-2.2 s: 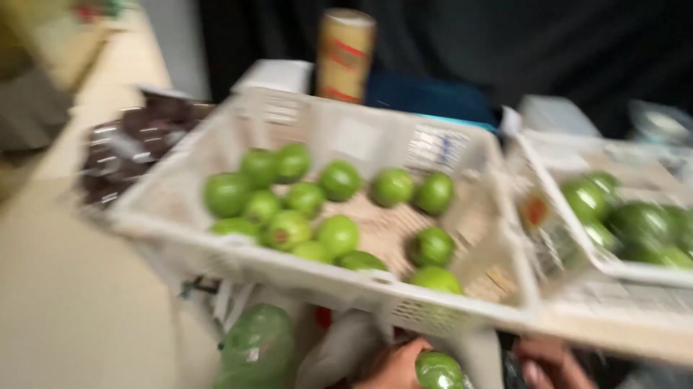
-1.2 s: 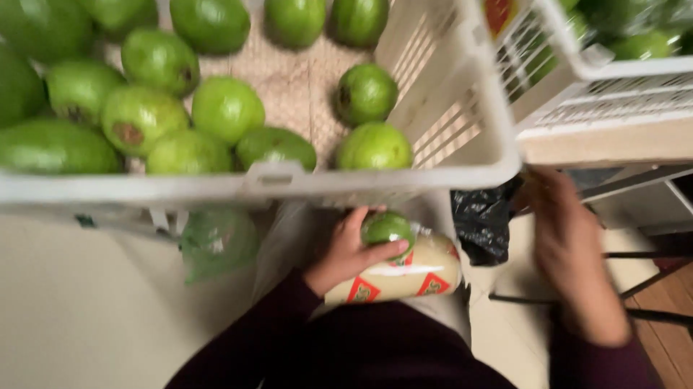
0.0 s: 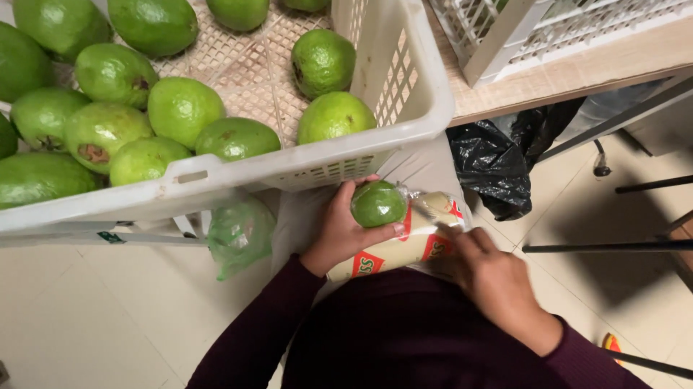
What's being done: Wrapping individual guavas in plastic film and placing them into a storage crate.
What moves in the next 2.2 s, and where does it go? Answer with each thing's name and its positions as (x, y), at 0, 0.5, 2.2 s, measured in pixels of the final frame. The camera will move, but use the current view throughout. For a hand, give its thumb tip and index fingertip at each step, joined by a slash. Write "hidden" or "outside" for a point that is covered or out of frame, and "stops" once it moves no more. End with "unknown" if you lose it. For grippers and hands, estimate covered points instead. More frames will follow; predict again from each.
small round green guava in plastic film: (378, 204) (376, 205) (390, 212)
small knife with yellow handle: (439, 223) (476, 242) (484, 144)
left hand: (400, 228)/(376, 181) (399, 228)/(375, 182) (396, 209)/(399, 187)
right hand: (443, 267)/(449, 228) (502, 259)/(486, 244) (500, 167)/(493, 145)

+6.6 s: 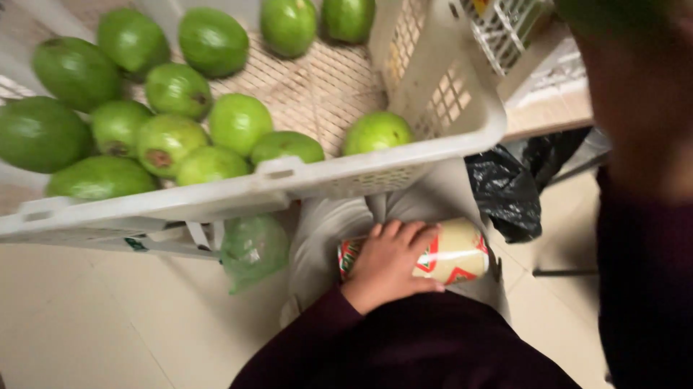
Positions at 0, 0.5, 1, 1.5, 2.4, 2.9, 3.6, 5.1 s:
oval bumpy green guava: hidden (608, 212) (626, 215) (655, 214) (641, 230) (629, 235) (618, 233) (624, 229)
roll of Bliss plastic film: (414, 255) (417, 254) (418, 268) (413, 263) stops
left hand: (441, 290)/(437, 228) (448, 290)/(448, 227) (474, 293)/(474, 236) (471, 283)/(467, 242) (463, 284)/(455, 239) (465, 285)/(467, 240) (467, 284)/(476, 233) (468, 282)/(479, 224)

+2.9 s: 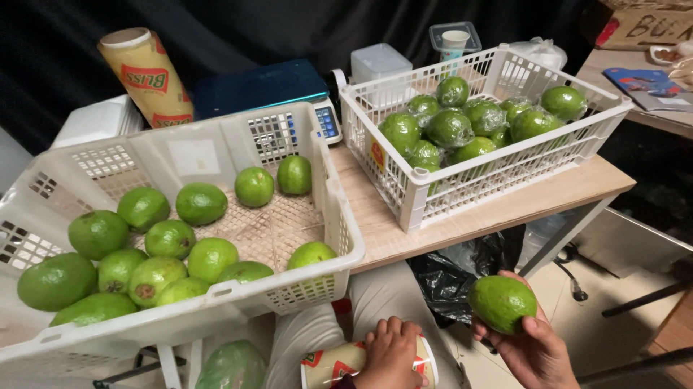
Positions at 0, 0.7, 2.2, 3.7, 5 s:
left hand: (424, 384)/(419, 336) (423, 381)/(423, 327) (424, 379)/(423, 318) (426, 373)/(406, 327) (419, 354)/(407, 327)

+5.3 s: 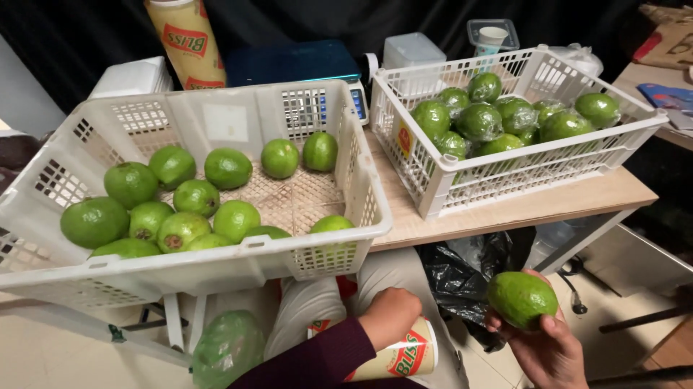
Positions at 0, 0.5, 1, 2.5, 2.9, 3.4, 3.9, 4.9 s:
oval bumpy green guava: (522, 299) (525, 301) (428, 281) (403, 286) (406, 287) (397, 288) (380, 307) (374, 336)
roll of Bliss plastic film: (374, 349) (373, 347) (373, 347) (373, 347) (374, 350) (375, 333) (372, 326) (380, 326)
left hand: (398, 315)/(401, 323) (411, 319)/(411, 318) (416, 335)/(411, 318) (400, 335)/(396, 315) (378, 364)/(381, 335) (387, 346)/(381, 336) (406, 349)/(396, 353) (400, 304)/(397, 307)
right hand: (544, 321)/(525, 273) (547, 320)/(530, 274) (432, 293)/(431, 263) (410, 286)/(403, 269) (411, 287)/(405, 270) (402, 288)/(390, 266) (388, 330)/(366, 291) (418, 284)/(394, 301)

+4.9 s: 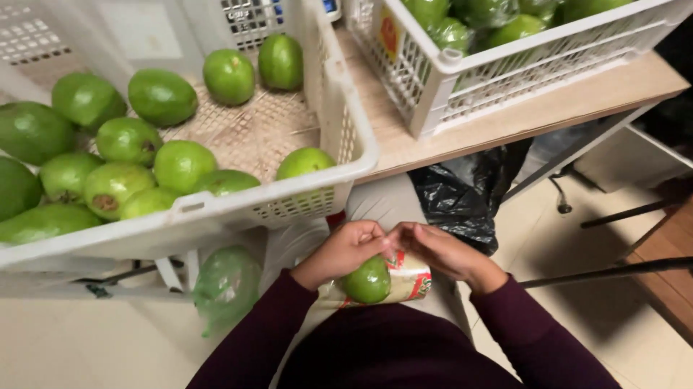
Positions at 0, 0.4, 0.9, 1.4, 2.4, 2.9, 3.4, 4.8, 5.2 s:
oval bumpy green guava: (366, 279) (366, 276) (365, 279) (354, 279) (369, 255) (373, 255) (365, 244) (350, 241) (352, 245)
left hand: (392, 243)/(389, 246) (388, 235)/(389, 239) (379, 239)/(376, 248) (382, 243)/(372, 250) (352, 212)/(370, 230) (363, 245)/(367, 239) (363, 252)/(357, 238) (361, 251)/(350, 219) (364, 256)/(356, 226)
right hand: (412, 221)/(386, 240) (390, 242)/(391, 248) (384, 236)/(385, 238) (352, 306)/(335, 287) (367, 270)/(347, 254) (375, 241)/(370, 237) (383, 237)/(369, 224) (335, 120)/(332, 92) (358, 125)/(365, 119)

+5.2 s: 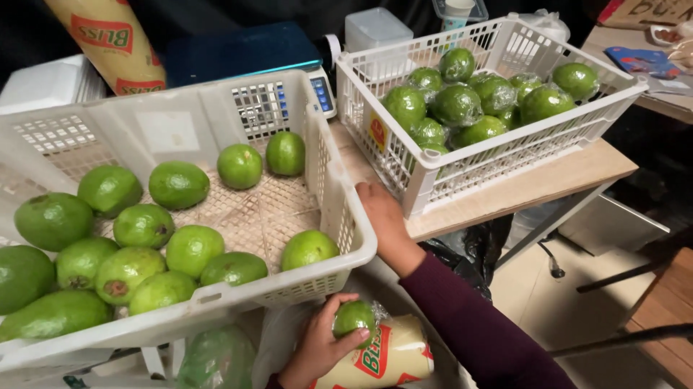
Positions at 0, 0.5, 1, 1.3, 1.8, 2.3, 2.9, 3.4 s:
oval bumpy green guava: (355, 321) (355, 323) (351, 321) (346, 310) (348, 313) (347, 313) (350, 312) (356, 307)
small knife with yellow handle: hidden hidden (431, 344) (404, 357) (392, 339) (468, 325) (388, 363) (340, 368)
left hand: (367, 332)/(358, 301) (369, 357)/(355, 299) (366, 351)/(349, 299) (363, 337)/(345, 294) (365, 341)/(343, 298) (363, 341)/(341, 300) (366, 339)/(347, 292) (371, 335)/(361, 295)
right hand: (357, 204)/(363, 199) (385, 219)/(391, 220) (448, 356)/(444, 349) (425, 373)/(420, 367) (409, 367)/(405, 343) (472, 331)/(467, 327) (402, 371)/(395, 366) (359, 375)/(348, 366)

